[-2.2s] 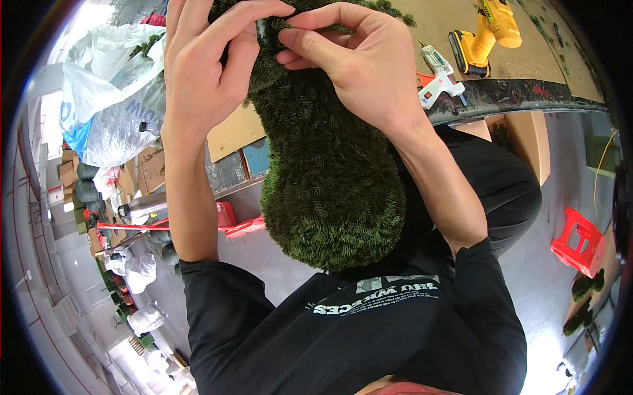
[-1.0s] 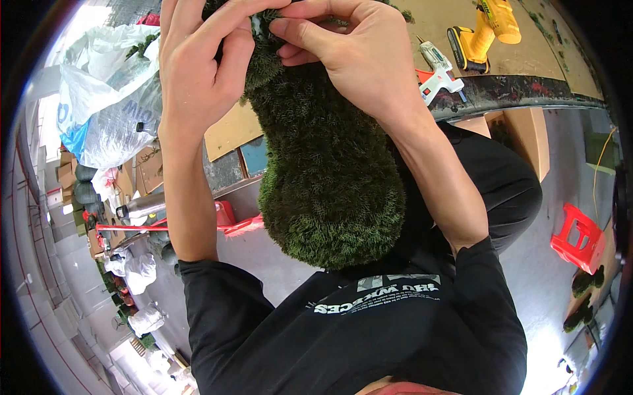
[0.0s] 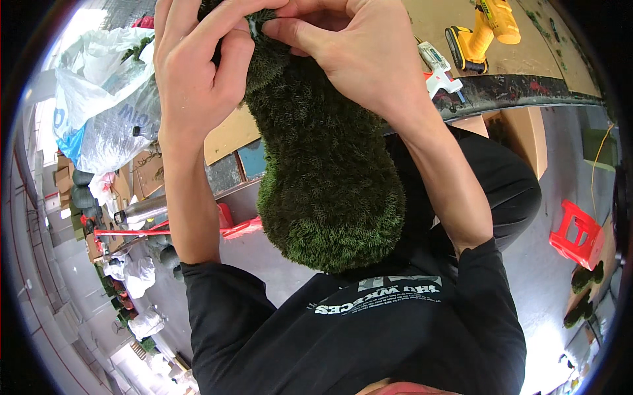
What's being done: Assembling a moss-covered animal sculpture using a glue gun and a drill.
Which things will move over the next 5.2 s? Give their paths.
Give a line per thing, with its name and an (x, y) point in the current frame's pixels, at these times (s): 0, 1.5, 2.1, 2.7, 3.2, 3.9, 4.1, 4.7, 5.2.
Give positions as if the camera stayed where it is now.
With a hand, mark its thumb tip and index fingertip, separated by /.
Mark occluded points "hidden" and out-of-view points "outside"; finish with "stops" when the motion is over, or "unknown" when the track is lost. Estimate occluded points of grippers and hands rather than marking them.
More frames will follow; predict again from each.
moss-covered animal sculpture: (320, 148) (335, 135) (343, 123) (339, 125) (333, 126) (327, 123) stops
left hand: (229, 21)/(253, 0) (240, 16)/outside (239, 22)/(260, 3) (239, 18)/(264, 0) (234, 21)/(245, 6) (235, 23)/(248, 4) (238, 22)/(250, 2) outside outside
right hand: (275, 16)/(279, 18) (298, 25)/(270, 25) (281, 14)/(297, 31) (274, 17)/(300, 25) (291, 19)/(306, 26) (279, 14)/(312, 26) (273, 19)/(316, 30) (277, 21)/(306, 26) (275, 20)/(304, 26)

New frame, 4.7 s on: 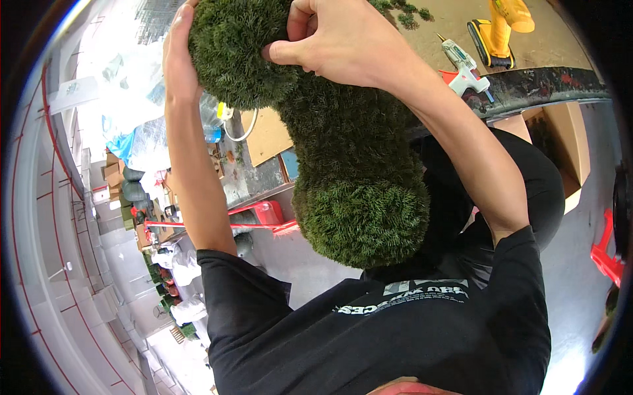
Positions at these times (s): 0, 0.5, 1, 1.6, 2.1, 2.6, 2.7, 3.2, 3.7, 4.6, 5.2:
moss-covered animal sculpture: (341, 130) (344, 128) (354, 133) (355, 137) (358, 136) (358, 144) (358, 144) (358, 142) (352, 127) (354, 125) (343, 121)
left hand: (183, 8)/outside (186, 5)/outside (224, 41)/(184, 15) (275, 68)/(203, 23) (277, 68)/(197, 24) (253, 62)/(200, 29) (258, 62)/(201, 28) (265, 66)/(201, 30) (188, 16)/(176, 1) (227, 22)/(221, 20) (90, 117)/(112, 109)
right hand: (279, 48)/(311, 45) (279, 46)/(310, 45) (323, 24)/(313, 32) (314, 46)/(328, 72) (321, 56)/(332, 78) (301, 72)/(300, 58) (295, 74)/(298, 61) (303, 70)/(302, 61) (345, 26)/(352, 11) (346, 37)/(347, 21) (344, 36)/(346, 22)

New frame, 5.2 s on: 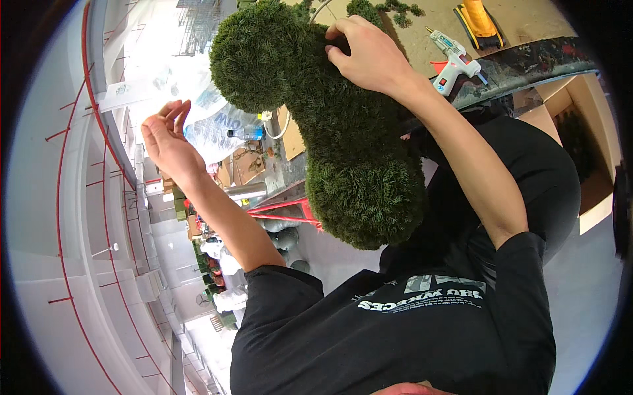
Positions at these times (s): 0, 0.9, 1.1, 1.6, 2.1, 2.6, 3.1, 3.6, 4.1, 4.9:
moss-covered animal sculpture: (341, 117) (344, 111) (341, 111) (343, 108) (345, 108) (318, 133) (306, 136) (310, 130) (331, 169) (496, 272)
left hand: (149, 117)/(165, 113) (165, 211)/(152, 196) (189, 114)/(186, 101) (208, 88)/(212, 74) (301, 114)/(285, 100) (259, 142)/(263, 114) (246, 146)/(265, 125) (250, 142)/(268, 132) (264, 170)/(296, 146) (464, 181)/(465, 202)
right hand: (330, 47)/(334, 34) (336, 41)/(342, 33) (336, 43)/(343, 35) (343, 38)/(351, 29) (357, 36)/(368, 36) (313, 71)/(331, 53) (310, 95)/(312, 81) (348, 31)/(368, 28) (400, 89)/(409, 65) (499, 391)/(517, 359)

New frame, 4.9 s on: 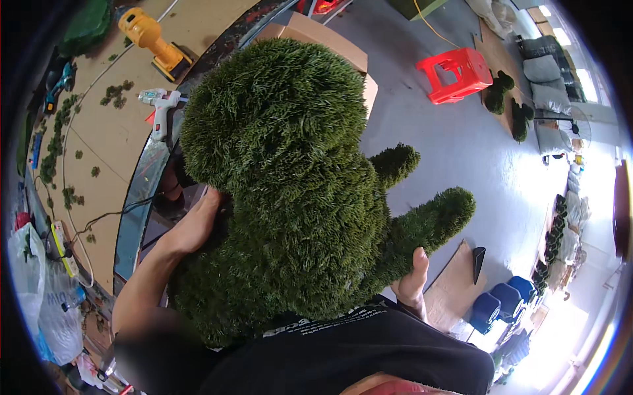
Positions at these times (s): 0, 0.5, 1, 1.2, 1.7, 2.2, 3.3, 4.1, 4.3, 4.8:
moss-covered animal sculpture: (297, 207) (293, 201) (291, 204) (283, 221) (209, 152) (238, 176) (210, 159) (195, 167) (149, 145) (194, 174)
left hand: (211, 182)/(232, 197) (224, 214)/(220, 189) (141, 179)/(146, 142) (144, 171)/(133, 140) (115, 156)/(118, 114) (120, 156)/(116, 119) (89, 137)/(85, 105) (85, 142)/(79, 110) (85, 140)/(80, 106) (87, 135)/(84, 100)
right hand: (423, 247)/(402, 222) (446, 235)/(433, 214) (434, 255)/(433, 228) (405, 239)/(391, 219) (348, 228)/(348, 211) (338, 200)/(345, 194) (332, 168)/(334, 169) (335, 191)/(314, 213) (334, 201)/(325, 217) (332, 207)/(335, 216)

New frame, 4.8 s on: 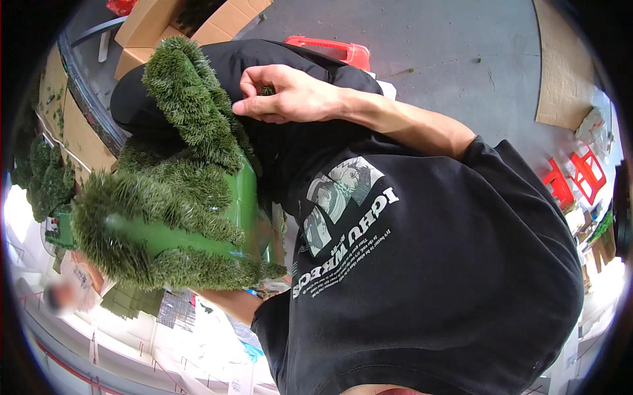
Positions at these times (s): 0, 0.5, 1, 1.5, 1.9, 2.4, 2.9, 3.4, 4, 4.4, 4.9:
moss-covered animal sculpture: (178, 197) (185, 194) (184, 195) (184, 191) (206, 185) (225, 179) (203, 196) (180, 219) (191, 179) (190, 205) (179, 208)
small moss tuft: (267, 91) (261, 78) hidden hidden hidden hidden hidden hidden hidden (150, 254) (164, 246)
right hand: (234, 107)/(257, 101) (227, 91)/(237, 83) (231, 93)/(240, 89) (186, 53)/(204, 47) (225, 61)/(236, 63) (280, 31)/(286, 37) (191, 279)/(172, 265) (81, 218)/(136, 164) (94, 109)/(126, 148) (100, 201)/(140, 150) (117, 224)/(155, 163)

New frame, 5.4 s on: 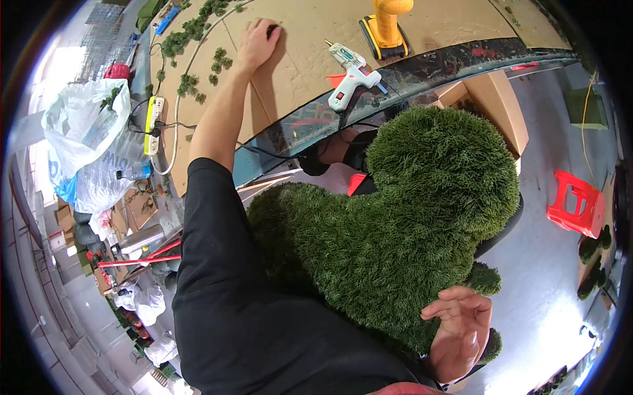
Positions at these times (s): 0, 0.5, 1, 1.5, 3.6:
moss-covered animal sculpture: (394, 237) (401, 244) (417, 259) (433, 263) (390, 255)
bunch of loose moss sprigs: (271, 31) (229, 56) (195, 83) stops
left hand: (280, 30)/(278, 23) (202, 65)/(188, 57) (398, 140)/(426, 86) (450, 184)/(473, 125) (428, 165)/(459, 135)
right hand: (476, 334)/(463, 295) (472, 340)/(460, 299) (454, 347)/(457, 312) (414, 358)/(433, 330) unknown

